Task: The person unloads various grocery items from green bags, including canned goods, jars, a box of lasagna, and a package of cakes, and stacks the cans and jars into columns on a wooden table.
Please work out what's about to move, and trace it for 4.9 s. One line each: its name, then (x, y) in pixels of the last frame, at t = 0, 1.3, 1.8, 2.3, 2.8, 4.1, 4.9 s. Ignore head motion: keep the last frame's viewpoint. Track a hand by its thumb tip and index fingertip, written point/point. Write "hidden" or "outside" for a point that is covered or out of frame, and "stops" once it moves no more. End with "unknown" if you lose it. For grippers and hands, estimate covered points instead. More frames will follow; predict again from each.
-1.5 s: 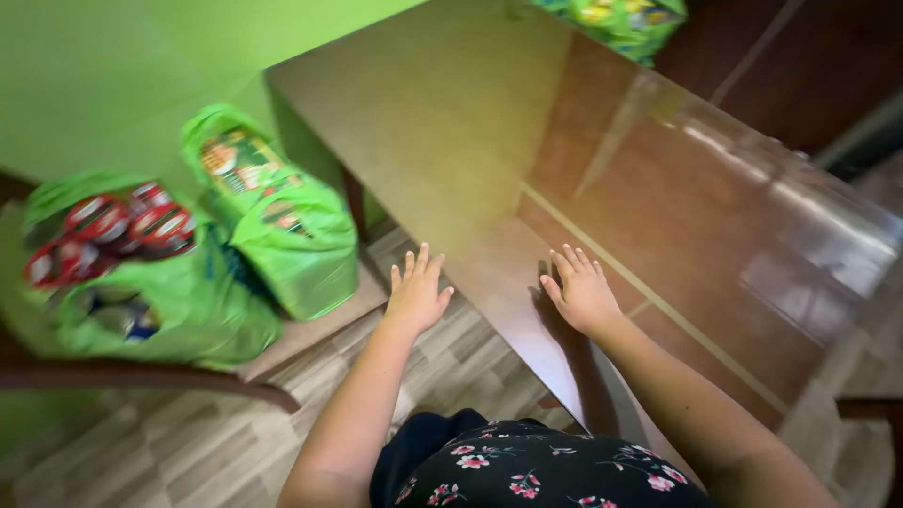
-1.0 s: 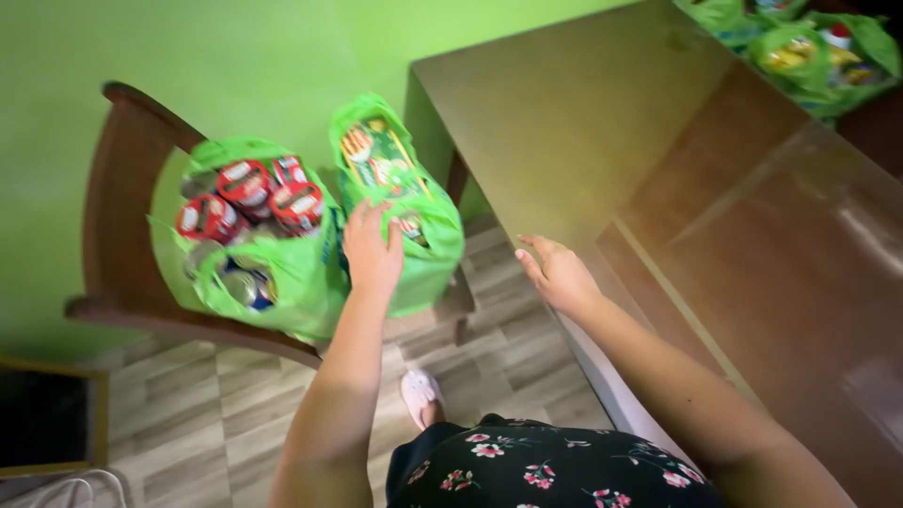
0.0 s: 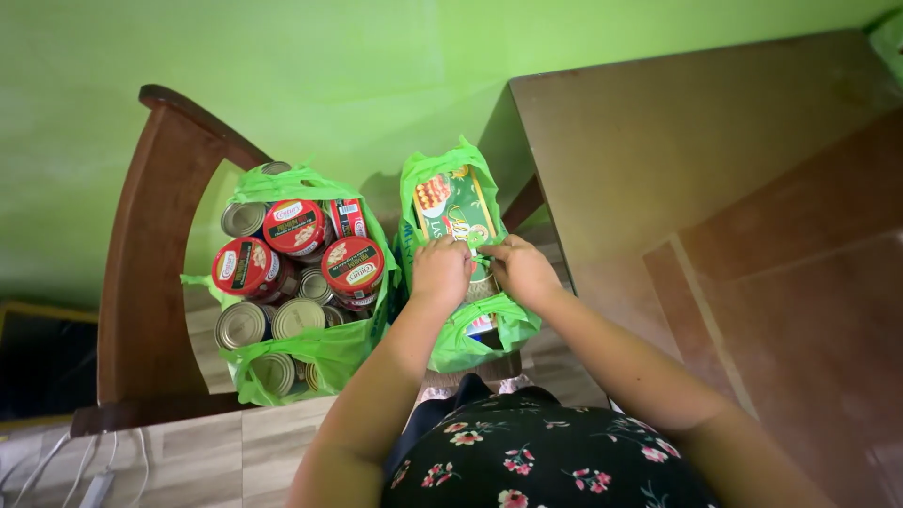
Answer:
green plastic bag of mixed groceries: (463, 268) (471, 258) (482, 242) (482, 242) (482, 242) (482, 242) (483, 250)
green lasagna box: (457, 226) (473, 238) (486, 247) (522, 261) (746, 287) (856, 437) (856, 437)
red and yellow pull-tab can: hidden hidden hidden hidden (571, 252) (571, 252) (525, 249)
left hand: (469, 263)/(466, 260) (469, 329)/(437, 288) (456, 270)/(450, 276) (499, 292)/(484, 284) (686, 308)/(664, 283) (525, 263)/(530, 246) (525, 312)/(501, 261)
right hand: (494, 266)/(482, 249) (508, 278)/(505, 276) (528, 277)/(515, 279) (568, 300)/(547, 308) (756, 365)/(711, 351) (566, 287)/(553, 272) (516, 283)/(538, 239)

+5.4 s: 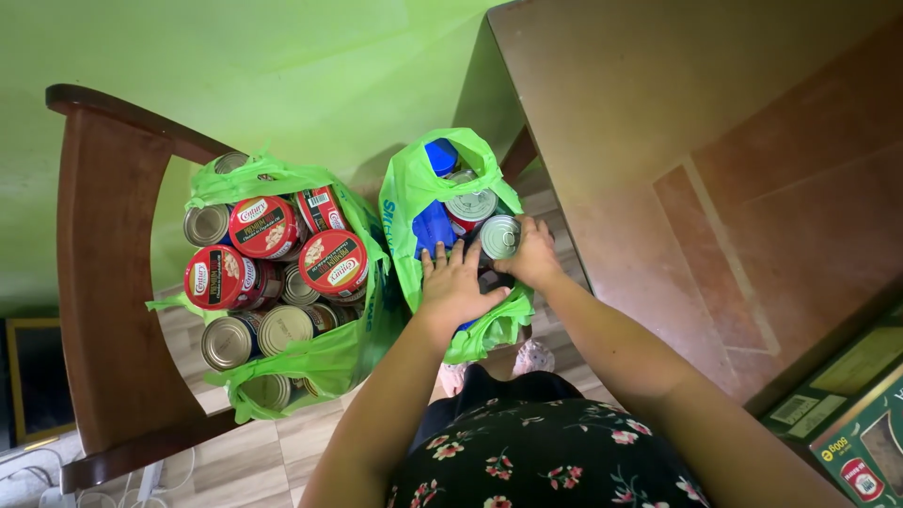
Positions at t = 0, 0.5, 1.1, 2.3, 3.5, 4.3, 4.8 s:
green plastic bag of mixed groceries: (454, 247) (460, 251) (477, 245) (462, 261) (463, 245) stops
red and yellow pull-tab can: (498, 238) (544, 231) (750, 239) (738, 249) (738, 249) (748, 247) (834, 275)
wide red pull-tab can: (470, 203) (470, 203) (470, 203) (475, 211) (574, 207) (697, 215) (789, 221)
left hand: (506, 296)/(474, 240) (515, 286)/(477, 220) (670, 297)/(678, 229) (464, 255)/(446, 194) (581, 250)/(543, 165) (710, 256)/(676, 172) (801, 264)/(773, 176)
right hand: (498, 269)/(521, 217) (526, 254)/(574, 206) (718, 245)/(802, 225) (479, 243)/(498, 190) (556, 243)/(611, 185) (731, 257)/(818, 230) (825, 281)/outside

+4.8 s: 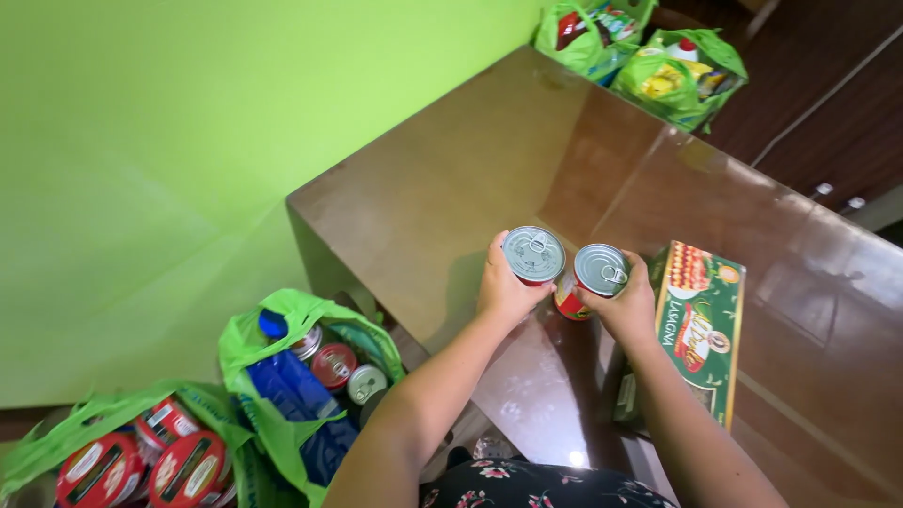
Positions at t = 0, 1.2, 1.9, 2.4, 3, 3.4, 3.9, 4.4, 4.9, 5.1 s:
green plastic bag of mixed groceries: (310, 384) (310, 384) (310, 384) (315, 415) (308, 419) (289, 384) stops
red and yellow pull-tab can: (594, 278) (609, 289) (609, 289) (609, 289) (609, 289) (609, 289) (609, 289) (609, 289) (609, 289) (601, 277)
jar with blue lid: (274, 323) (274, 323) (274, 323) (289, 337) (291, 336) (301, 336) (436, 300) (523, 315) (534, 314) (536, 302)
left hand: (553, 287)/(502, 234) (482, 300)/(449, 253) (273, 399)/(266, 361) (245, 382)/(233, 346) (239, 384)/(233, 345) (261, 378)/(239, 330) (427, 342)/(400, 282) (518, 348)/(503, 290) (535, 350)/(496, 260) (539, 338)/(506, 258)
right hand: (577, 291)/(626, 253) (504, 297)/(519, 256) (306, 358)/(300, 351) (277, 366)/(275, 319) (260, 363)/(271, 321) (278, 371)/(282, 314) (409, 332)/(436, 274) (501, 340)/(539, 290) (600, 300)/(650, 274) (591, 297)/(641, 264)

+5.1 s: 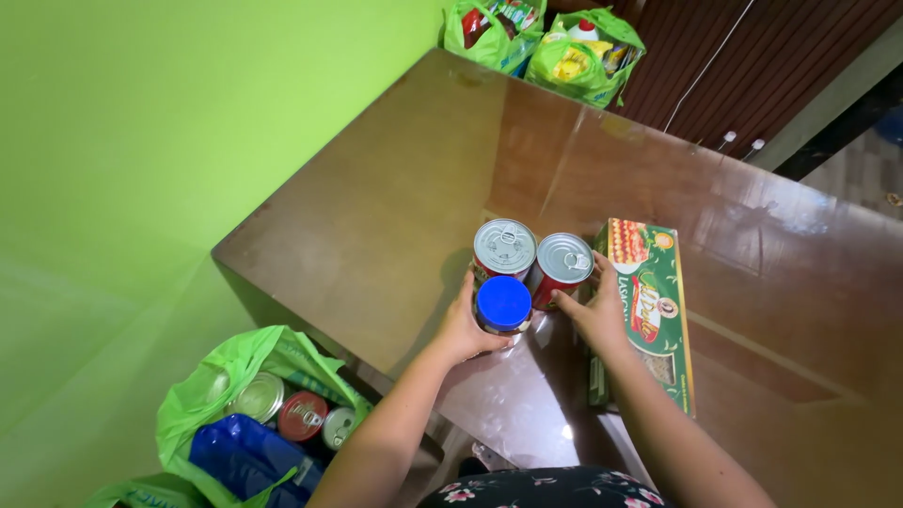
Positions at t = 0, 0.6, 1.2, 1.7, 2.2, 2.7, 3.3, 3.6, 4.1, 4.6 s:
green plastic bag of mixed groceries: (261, 421) (261, 421) (261, 421) (261, 421) (261, 421) (268, 463) (267, 454) (269, 460) (285, 454) (285, 454)
red and yellow pull-tab can: (560, 270) (572, 254) (582, 245) stops
wide red pull-tab can: (504, 251) (526, 218) (526, 210) stops
jar with blue lid: (502, 306) (524, 267) (529, 257) stops
tall wafer jar with brown lid: (319, 498) (319, 498) (319, 498) (319, 498) (319, 498) (317, 493) (316, 495) (314, 488) (280, 444) (412, 292)
left hand: (511, 345)/(465, 269) (536, 300)/(493, 235) (529, 299)/(487, 231) (297, 408)/(269, 382) outside outside/(304, 500) outside/(301, 494) outside/(283, 493) (315, 481)/(229, 456) (431, 346)/(372, 293)
right hand: (554, 294)/(596, 253) (562, 269)/(604, 226) (565, 266)/(594, 233) (336, 369)/(325, 354) (305, 487)/(289, 446) (353, 496)/(327, 456) outside/(324, 431) outside/(320, 427) (296, 480)/(286, 370) (402, 337)/(436, 240)

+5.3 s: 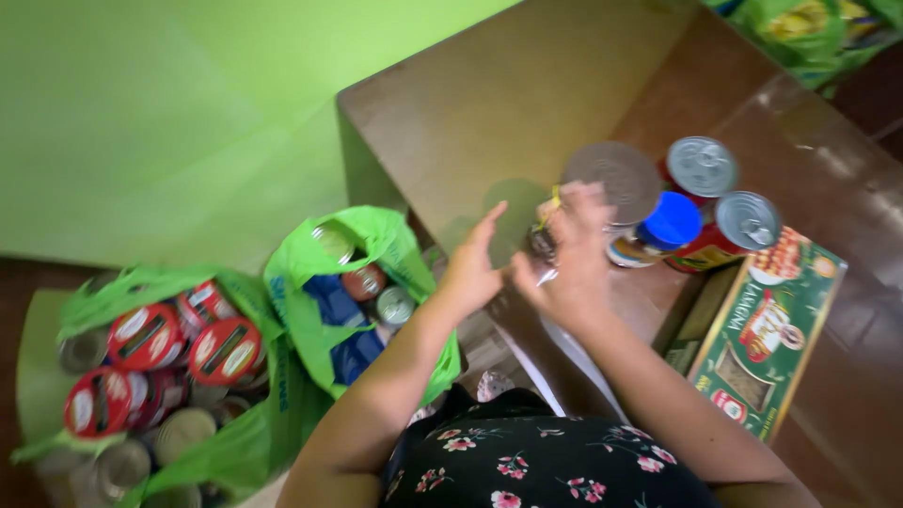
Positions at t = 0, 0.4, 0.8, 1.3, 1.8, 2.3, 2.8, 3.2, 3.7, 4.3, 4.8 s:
green plastic bag of mixed groceries: (360, 303) (360, 303) (363, 292) (366, 291) (374, 292) (381, 295) (386, 300) (376, 313) (384, 320) stops
blue and yellow Mamon cake pack: (341, 325) (341, 325) (342, 310) (342, 308) (377, 318) (357, 291) (357, 280) (370, 269) (379, 264) (410, 225) (425, 163)
left hand: (521, 267)/(500, 205) (347, 334)/(334, 309) (339, 380)/(320, 340) (341, 376)/(313, 330) (350, 278)/(355, 252) (319, 268)/(306, 229) (319, 265)/(314, 224) (301, 291)/(295, 223) (309, 236)/(297, 185) (305, 266)/(303, 244) (308, 245)/(306, 231)
right hand: (520, 258)/(549, 204) (375, 335)/(375, 306) (347, 371)/(369, 299) (359, 350)/(372, 287) (395, 318)/(393, 286) (367, 353)/(383, 287) (371, 327)/(385, 250) (396, 303)/(413, 232) (424, 316)/(450, 250) (457, 268)/(494, 229) (471, 219)/(509, 183)

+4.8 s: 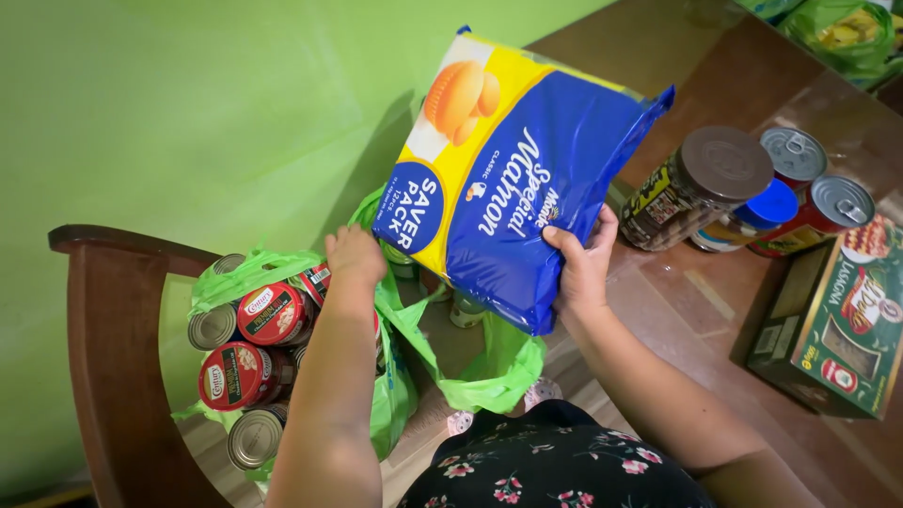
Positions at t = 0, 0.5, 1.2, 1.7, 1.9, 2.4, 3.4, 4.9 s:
green plastic bag of mixed groceries: (444, 332) (455, 302) (455, 302) (455, 302) (455, 302) (455, 302) (431, 295) (436, 293)
blue and yellow Mamon cake pack: (515, 176) (624, 186) outside outside outside outside hidden hidden
left hand: (370, 256)/(367, 242) (467, 164)/(470, 147) outside outside outside (588, 277)/(586, 265) (447, 316)/(438, 303) (422, 290)/(424, 259)
right hand: (551, 233)/(588, 199) (684, 255)/(701, 216) outside outside outside (691, 308)/(679, 300) (460, 328)/(445, 309) (465, 321)/(464, 273)

